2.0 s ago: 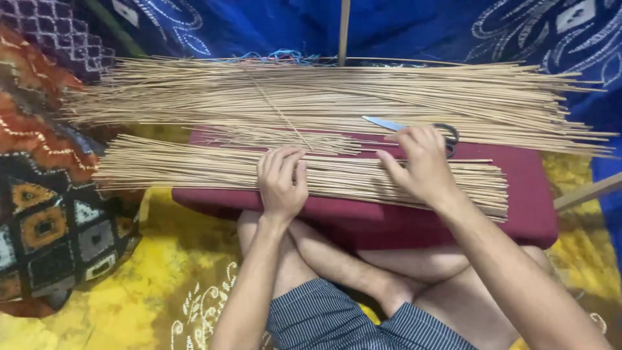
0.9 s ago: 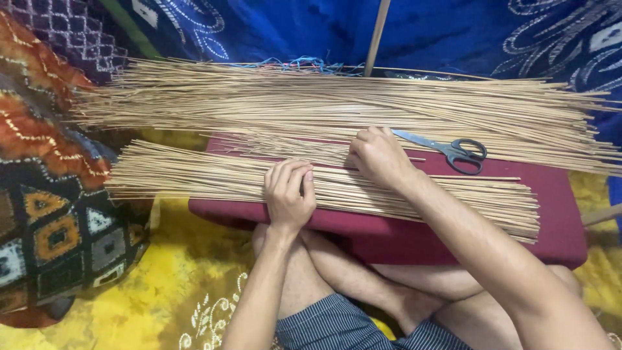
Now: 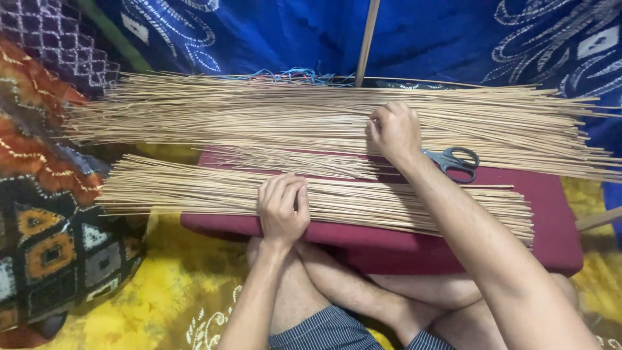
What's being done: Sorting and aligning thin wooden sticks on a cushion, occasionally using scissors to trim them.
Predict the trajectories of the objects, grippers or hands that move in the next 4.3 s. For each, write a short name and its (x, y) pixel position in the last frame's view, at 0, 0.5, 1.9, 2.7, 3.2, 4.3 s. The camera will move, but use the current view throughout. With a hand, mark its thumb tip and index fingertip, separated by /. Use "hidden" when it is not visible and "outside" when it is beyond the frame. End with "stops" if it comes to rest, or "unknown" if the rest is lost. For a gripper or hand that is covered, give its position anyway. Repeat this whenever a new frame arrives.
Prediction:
pair of thin wooden sticks: hidden hidden (371, 191) (325, 191) (340, 188) (347, 192)
left hand: (305, 185)/(307, 184) (304, 183)/(306, 183) (341, 188)/(342, 185) (367, 195)/(369, 194) (376, 194)/(379, 193) (382, 204)/(392, 199)
right hand: (370, 123)/(373, 119) (376, 115)/(377, 115) (462, 205)/(459, 200) (507, 211)/(507, 202) (527, 209)/(525, 202) (540, 220)/(538, 213)

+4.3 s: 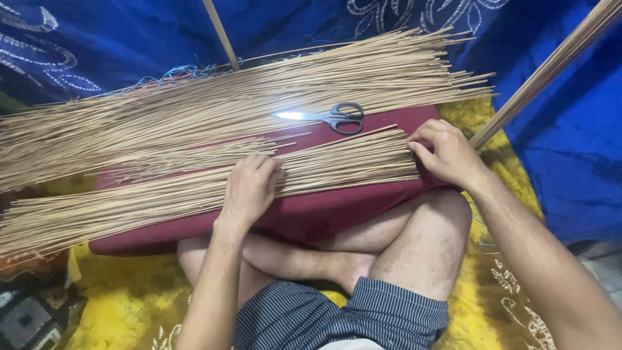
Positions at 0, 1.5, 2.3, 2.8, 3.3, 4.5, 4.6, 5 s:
pair of thin wooden sticks: (243, 173) (246, 175) (302, 177) (335, 184) (374, 191) (396, 233) (396, 232) (372, 209)
left hand: (278, 174)/(283, 167) (276, 177)/(277, 185) (277, 185)/(272, 184) (306, 190)/(298, 188) (265, 184)/(261, 182) (292, 195)/(289, 195) (284, 195)/(284, 192) (257, 190)/(252, 179)
right hand: (414, 149)/(411, 144) (430, 138)/(435, 129) (375, 177)/(369, 174) (332, 193)/(327, 192) (350, 193)/(346, 189) (317, 204)/(308, 200) (319, 204)/(312, 203) (330, 189)/(321, 195)

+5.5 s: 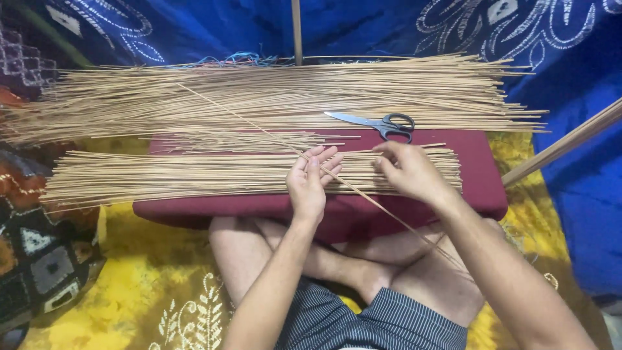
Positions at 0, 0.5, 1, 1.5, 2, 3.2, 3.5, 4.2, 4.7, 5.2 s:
black-handled scissors: (377, 124) (379, 124) (360, 135) (332, 141) (330, 142) (379, 123) stops
pair of thin wooden sticks: (374, 202) (360, 196) (366, 199) (366, 200) (367, 202) (407, 220) (427, 185) (422, 177) (362, 180) (307, 171)
left hand: (312, 158)/(320, 147) (307, 161)/(314, 148) (309, 156)/(318, 145) (317, 161)/(325, 147) (319, 164)/(327, 151) (297, 150)/(305, 138) (241, 142)/(244, 127) (318, 173)/(320, 174) (345, 185)/(348, 183) (325, 172)/(329, 172)
right hand: (381, 164)/(374, 153) (398, 140)/(400, 128) (372, 164)/(395, 149) (354, 142)/(368, 137) (349, 154)/(369, 134) (358, 154)/(354, 160) (375, 175)/(371, 183) (384, 179)/(377, 178) (374, 185)/(367, 184) (402, 174)/(398, 175)

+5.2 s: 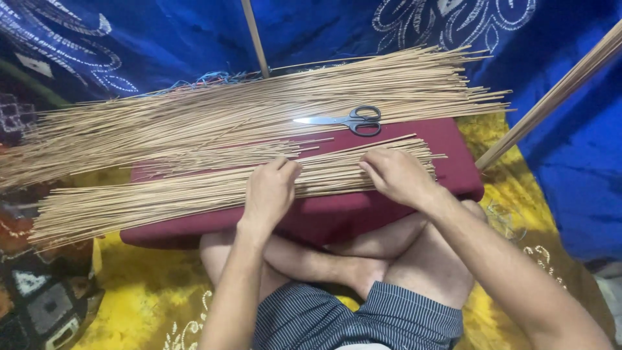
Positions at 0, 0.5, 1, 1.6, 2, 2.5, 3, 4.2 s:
left hand: (294, 173)/(298, 173) (304, 172)/(306, 173) (306, 175)/(308, 172) (310, 184)/(302, 160) (311, 187)/(302, 163) (218, 145)/(218, 141) (216, 143)/(220, 134) (270, 104)/(266, 99)
right hand: (368, 166)/(365, 168) (437, 158)/(438, 150) (438, 160)/(440, 152) (412, 174)/(436, 144) (414, 155)/(428, 130) (309, 137)/(309, 126) (318, 130)/(317, 120) (315, 102)/(314, 98)

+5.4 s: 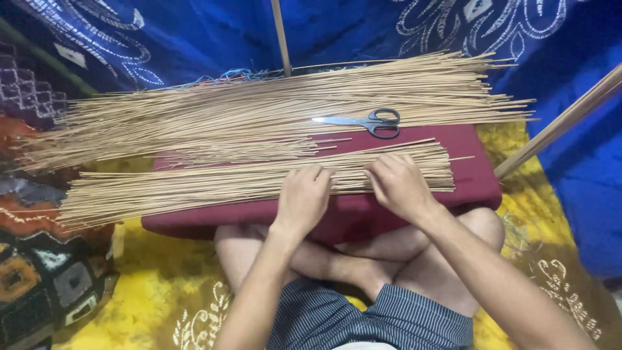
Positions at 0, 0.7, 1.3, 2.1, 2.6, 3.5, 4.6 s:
pair of thin wooden sticks: (267, 182) (273, 166) (278, 163) (283, 169) (283, 184) (338, 192) (393, 213)
left hand: (333, 181)/(335, 173) (336, 161)/(334, 161) (336, 164)/(339, 160) (325, 176)/(342, 173) (327, 182)/(337, 182) (353, 192)/(350, 197) (329, 195)/(330, 193)
right hand: (370, 174)/(367, 171) (441, 158)/(439, 154) (447, 154)/(447, 149) (455, 158)/(469, 145) (451, 166)/(473, 149) (380, 201)/(375, 194) (374, 211)/(367, 204)

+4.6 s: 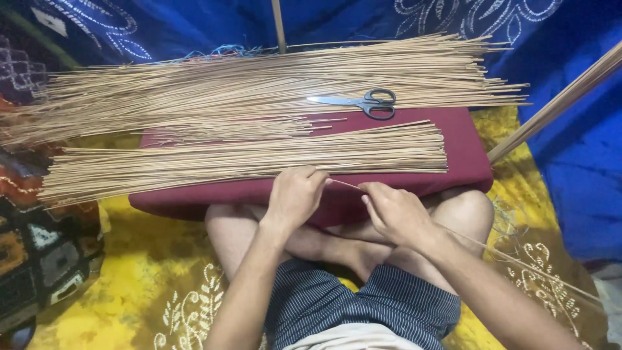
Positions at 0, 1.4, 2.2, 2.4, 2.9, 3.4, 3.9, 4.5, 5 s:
black-handled scissors: (359, 102) (359, 102) (373, 105) (368, 111) (315, 135) (310, 138) (315, 137) (358, 93) (350, 101)
pair of thin wooden sticks: (389, 200) (345, 174) (338, 174) (342, 175) (341, 177) (342, 180) (346, 183) (402, 214) (393, 193)
left hand: (324, 181)/(325, 179) (311, 145)/(311, 125) (302, 152)/(308, 142) (302, 149)/(308, 140) (305, 151)/(312, 143) (308, 153)/(315, 142) (310, 154)/(317, 143) (310, 155)/(315, 143) (281, 141)/(284, 130)
right hand: (370, 198)/(362, 191) (371, 189)/(359, 185) (388, 120)/(395, 104) (386, 122)/(392, 106) (340, 144)/(355, 126) (336, 140)/(346, 126) (338, 149)/(350, 125) (378, 110)/(383, 98) (334, 155)/(334, 169)

